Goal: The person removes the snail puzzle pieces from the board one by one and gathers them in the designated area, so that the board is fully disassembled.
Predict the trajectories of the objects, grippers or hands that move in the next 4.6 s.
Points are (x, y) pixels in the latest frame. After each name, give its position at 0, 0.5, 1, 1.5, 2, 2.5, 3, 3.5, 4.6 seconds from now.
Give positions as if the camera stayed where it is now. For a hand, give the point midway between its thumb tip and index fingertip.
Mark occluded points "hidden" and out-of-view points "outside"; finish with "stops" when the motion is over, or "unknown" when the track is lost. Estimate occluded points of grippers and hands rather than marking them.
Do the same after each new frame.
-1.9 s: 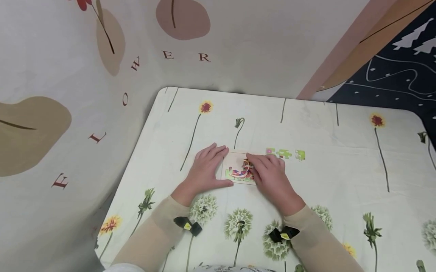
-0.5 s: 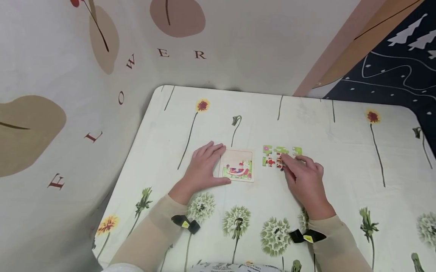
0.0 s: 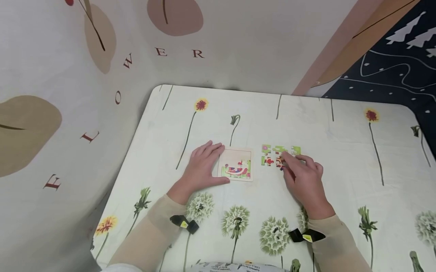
green and cream edge puzzle piece: (245, 163) (245, 163) (243, 164) (242, 164) (242, 164) (242, 164) (242, 165) (241, 165) (275, 164)
right hand: (278, 161) (264, 165) (238, 166) (237, 163) (238, 164) (237, 164) (236, 165) (234, 166) (268, 162)

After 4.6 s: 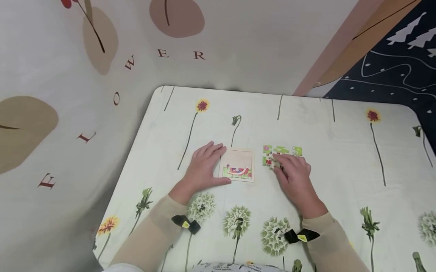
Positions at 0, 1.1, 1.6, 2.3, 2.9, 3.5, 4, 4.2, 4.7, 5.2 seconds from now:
green and cream edge puzzle piece: (276, 164) (295, 164) stops
right hand: (268, 163) (292, 164) (294, 163) (253, 162) (222, 167) (222, 170) stops

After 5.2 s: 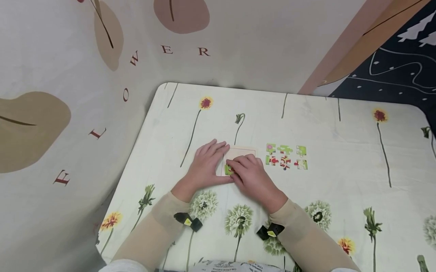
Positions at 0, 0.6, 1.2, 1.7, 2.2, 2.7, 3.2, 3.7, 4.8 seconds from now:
green corner puzzle piece: (230, 169) (234, 168) (250, 170) (266, 173) (270, 175) (270, 175) hidden hidden hidden
right hand: (222, 168) (228, 167) (245, 171) (260, 175) (265, 180) (266, 179) (253, 180) (232, 179) (235, 172)

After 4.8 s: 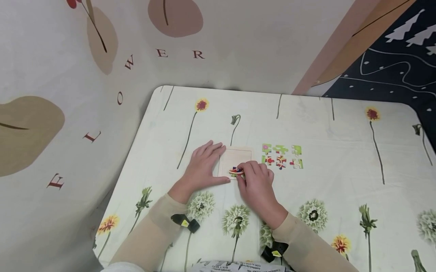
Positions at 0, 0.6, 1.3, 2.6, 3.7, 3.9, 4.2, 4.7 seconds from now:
pink striped edge puzzle piece: (236, 172) (235, 173) (244, 172) (281, 177) stops
right hand: (232, 173) (230, 174) (239, 173) (276, 178) (263, 175) (255, 176) (246, 174) (238, 173)

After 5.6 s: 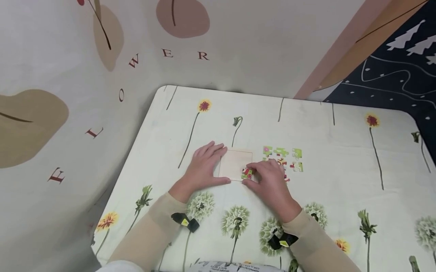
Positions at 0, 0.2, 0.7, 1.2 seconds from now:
green and red corner puzzle piece: (247, 174) (254, 174) (289, 172) (300, 178)
right hand: (239, 175) (246, 175) (282, 174) (294, 181)

